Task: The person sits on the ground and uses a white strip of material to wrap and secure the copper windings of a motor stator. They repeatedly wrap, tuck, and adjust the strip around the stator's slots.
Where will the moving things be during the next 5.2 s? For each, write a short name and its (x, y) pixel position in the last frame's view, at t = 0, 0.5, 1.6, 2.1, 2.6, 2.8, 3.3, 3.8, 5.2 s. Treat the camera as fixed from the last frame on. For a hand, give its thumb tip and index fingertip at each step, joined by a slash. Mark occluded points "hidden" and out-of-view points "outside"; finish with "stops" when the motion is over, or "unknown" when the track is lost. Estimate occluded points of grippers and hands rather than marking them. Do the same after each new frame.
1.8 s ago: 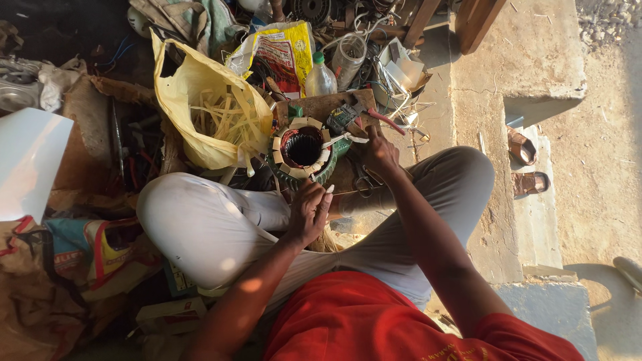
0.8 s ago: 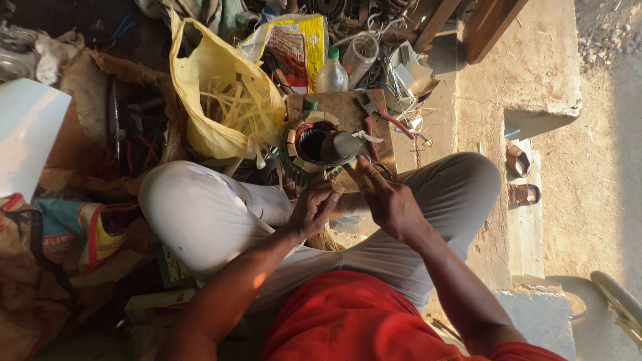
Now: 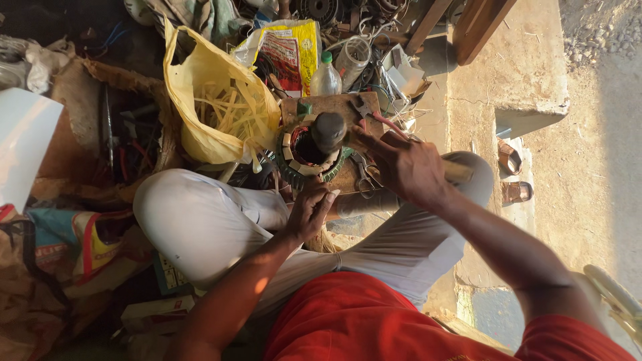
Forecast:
wooden-handled mallet with dark head: (356, 141) (358, 174) (370, 144) stops
long white binding strip: (321, 179) (326, 179) (423, 198) (357, 200) (432, 205) (408, 213) (372, 222) (331, 210) (358, 145)
left hand: (334, 193)/(325, 205) (335, 194)/(336, 199) (322, 192)/(323, 211) (374, 225)/(372, 214) (348, 234)/(347, 226) (348, 212)/(349, 181) (343, 219)/(344, 215) (345, 210)/(337, 206) (320, 206)/(331, 209)
right hand: (376, 161)/(363, 135) (362, 190)/(358, 166) (536, 204)/(532, 203) (374, 213)/(369, 205) (582, 174)/(553, 172) (495, 191)/(459, 180) (364, 214)/(362, 192) (363, 202)/(348, 196) (348, 166)/(336, 154)

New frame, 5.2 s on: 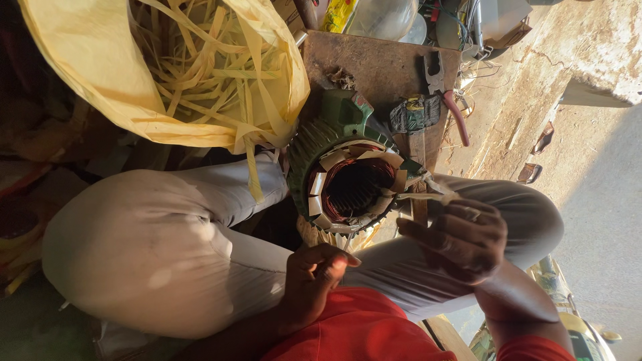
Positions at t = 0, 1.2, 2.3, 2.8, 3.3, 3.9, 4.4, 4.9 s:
long white binding strip: (421, 197) (349, 245) (375, 243) (370, 242) (367, 236) (371, 246) (363, 252) (360, 260)
left hand: (342, 260)/(355, 263) (369, 271)/(342, 282) (377, 277)/(358, 273) (377, 272)/(363, 268) (368, 267)/(357, 258) (355, 282)/(331, 234) (378, 295)/(351, 237) (366, 286)/(334, 233)
right hand: (403, 244)/(394, 233) (354, 209)/(348, 196) (362, 185)/(352, 190) (367, 195)/(349, 195) (359, 174)/(350, 177) (362, 180)/(357, 184) (363, 184)/(349, 181) (365, 195)/(365, 207)

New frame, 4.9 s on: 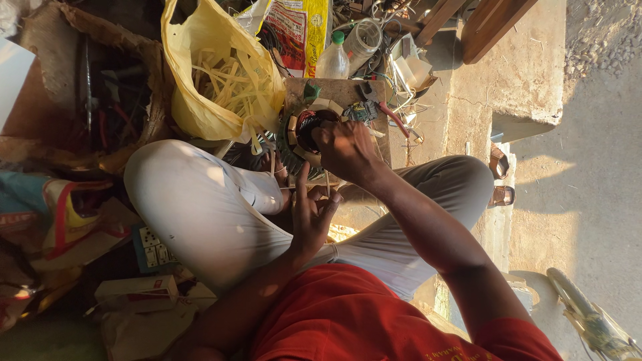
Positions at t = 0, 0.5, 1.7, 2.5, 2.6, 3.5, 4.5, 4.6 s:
long white binding strip: (331, 186) (334, 183) (337, 185) (348, 182) (354, 184) (351, 188) (344, 183) (347, 183)
left hand: (336, 199)/(309, 164) (342, 199)/(311, 154) (358, 210)/(321, 166) (380, 188)/(322, 160) (382, 185)/(328, 160) (382, 204)/(332, 164) (370, 201)/(352, 183) (370, 202)/(353, 182)

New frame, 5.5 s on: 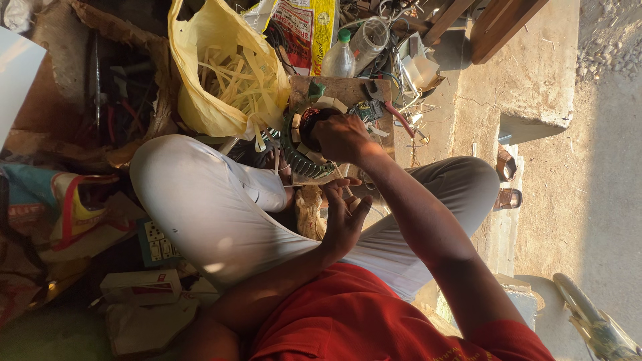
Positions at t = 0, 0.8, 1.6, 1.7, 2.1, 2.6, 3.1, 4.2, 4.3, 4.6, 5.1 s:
long white binding strip: (344, 178) (313, 184) (330, 168) (313, 191) (318, 189) (318, 169) (319, 148) (331, 142) (331, 142) (328, 159) (335, 168)
left hand: (367, 200)/(349, 183) (302, 201)/(294, 174) (326, 170)/(323, 166) (325, 171)/(324, 167) (271, 190)/(269, 191) unknown
right hand: (326, 140)/(325, 145) (329, 153)/(318, 149) (324, 143)/(316, 139) (325, 143)/(316, 138) (334, 151)/(328, 137) (387, 233)/(369, 205) (339, 146)/(341, 116) (334, 155)/(334, 152) (334, 155)/(334, 152) (337, 162)/(339, 157) (341, 182)/(341, 174)

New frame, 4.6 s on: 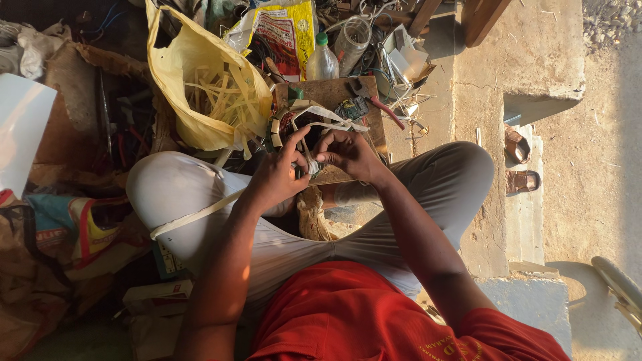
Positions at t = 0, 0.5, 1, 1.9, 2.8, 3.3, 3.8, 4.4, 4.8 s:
long white binding strip: (309, 157) (317, 165) (326, 166) (306, 143) (321, 155) (301, 132) (308, 114) (274, 180) (292, 215)
left hand: (308, 177)/(306, 124) (311, 178)/(315, 145) (307, 171)/(310, 142) (302, 168)/(293, 132) (304, 172)/(304, 142) (306, 166)/(308, 156) (302, 154)/(305, 155) (305, 165)/(310, 155) (300, 159)/(308, 148)
right hand: (319, 159)/(321, 155) (327, 179)/(325, 171) (326, 182)/(321, 179) (308, 156)/(309, 151) (325, 177)/(325, 173) (309, 143)/(306, 138) (308, 142)/(305, 134) (279, 194)/(275, 190) (297, 284)/(293, 276)

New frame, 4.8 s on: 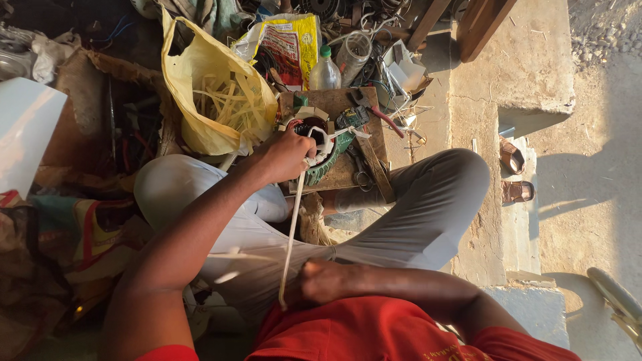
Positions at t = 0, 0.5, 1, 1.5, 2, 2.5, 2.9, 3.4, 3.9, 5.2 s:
wooden-handled mallet with dark head: (364, 145) (364, 145) (364, 145) (364, 145) (364, 145) (364, 145) (364, 145) (364, 145) (364, 145) (354, 159)
long white binding strip: (294, 221) (302, 221) (292, 214) (303, 233) (304, 245) (305, 247) (315, 218) (308, 227) (303, 247) (304, 230)
green motor stator with copper windings: (310, 143) (310, 143) (310, 143) (310, 143) (310, 143) (310, 143) (310, 143) (309, 145) (314, 139) (311, 130)
left hand: (302, 167)/(309, 156) (302, 167)/(309, 158) (303, 168)/(311, 157) (305, 168)/(311, 158) (308, 161)/(309, 161) (308, 171)/(314, 170) (317, 186)/(316, 182) (314, 177)/(311, 183) (341, 174)/(339, 172) (317, 169)/(320, 183)
right hand: (299, 288)/(294, 281) (309, 183)/(306, 189) (295, 253)/(307, 233) (304, 191)/(308, 209) (300, 210)/(312, 218) (300, 214)/(309, 221) (335, 188)/(341, 184) (314, 167)/(339, 150) (328, 151)/(336, 129) (352, 177)/(365, 154)

